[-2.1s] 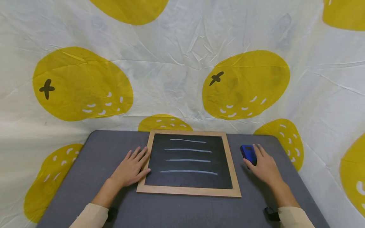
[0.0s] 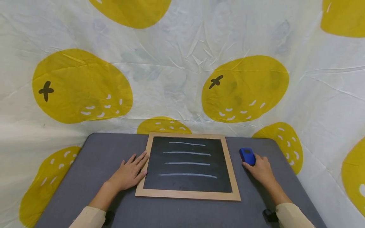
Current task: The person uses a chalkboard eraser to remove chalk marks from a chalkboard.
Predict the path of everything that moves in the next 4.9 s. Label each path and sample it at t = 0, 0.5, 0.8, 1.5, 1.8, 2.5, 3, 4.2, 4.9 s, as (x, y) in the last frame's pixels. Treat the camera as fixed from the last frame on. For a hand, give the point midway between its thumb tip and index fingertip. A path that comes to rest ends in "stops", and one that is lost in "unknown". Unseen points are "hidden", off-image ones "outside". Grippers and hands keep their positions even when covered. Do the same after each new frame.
blue chalkboard eraser: (248, 156) (247, 154) (244, 151) (232, 142) (227, 142) (216, 142) (213, 142) (202, 142) (191, 141)
right hand: (255, 160) (254, 157) (251, 152) (240, 144) (234, 143) (223, 142) (219, 143) (209, 143) (196, 141)

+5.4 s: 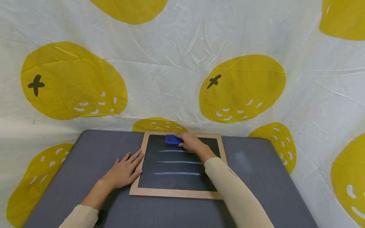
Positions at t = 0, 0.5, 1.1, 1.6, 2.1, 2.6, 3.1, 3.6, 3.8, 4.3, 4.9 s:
blue chalkboard eraser: (174, 140) (159, 140) (156, 140) (160, 140) (172, 140) (186, 140) (200, 142) (206, 143) (206, 143) (206, 144) (196, 143)
right hand: (179, 140) (165, 139) (161, 140) (166, 140) (178, 140) (192, 140) (207, 142) (213, 143) (212, 143) (212, 144) (202, 143)

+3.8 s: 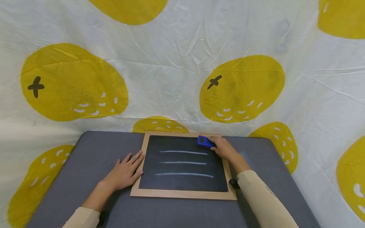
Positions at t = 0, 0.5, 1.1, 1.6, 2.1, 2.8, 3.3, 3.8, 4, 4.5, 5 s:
blue chalkboard eraser: (206, 142) (206, 143) (196, 143) (181, 141) (167, 140) (157, 141) (157, 141) (162, 142) (167, 142) (181, 142) (198, 143)
right hand: (213, 143) (212, 143) (203, 143) (187, 141) (172, 140) (162, 140) (162, 140) (169, 141) (173, 142) (187, 141) (205, 143)

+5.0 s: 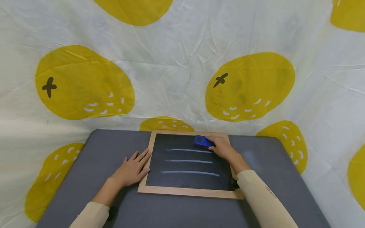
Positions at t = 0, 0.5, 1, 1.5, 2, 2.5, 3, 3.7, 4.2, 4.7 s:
blue chalkboard eraser: (204, 142) (212, 144) (212, 144) (213, 150) (212, 153) (207, 154) (191, 153) (173, 152) (162, 151) (162, 152)
right hand: (210, 142) (220, 144) (219, 145) (219, 151) (219, 154) (213, 155) (197, 153) (179, 152) (167, 151) (168, 152)

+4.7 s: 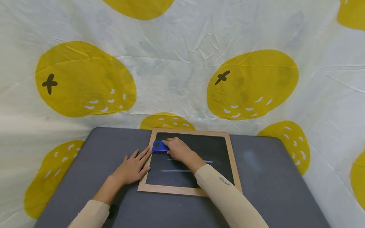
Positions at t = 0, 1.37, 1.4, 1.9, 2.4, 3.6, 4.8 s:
blue chalkboard eraser: (162, 147) (196, 149) (197, 149) (213, 152) (216, 152) (187, 149) (162, 148)
right hand: (168, 147) (203, 150) (204, 150) (220, 153) (223, 154) (192, 149) (168, 148)

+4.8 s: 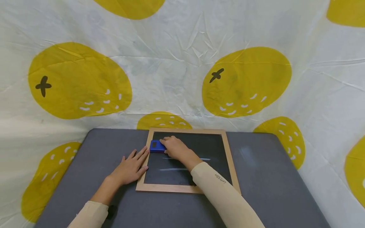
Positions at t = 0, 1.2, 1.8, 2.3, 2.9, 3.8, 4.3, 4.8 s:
blue chalkboard eraser: (159, 146) (197, 148) (212, 147) (212, 152) (213, 158) (196, 157) (181, 156) (162, 156)
right hand: (165, 146) (205, 148) (219, 148) (220, 153) (220, 159) (202, 157) (186, 156) (167, 155)

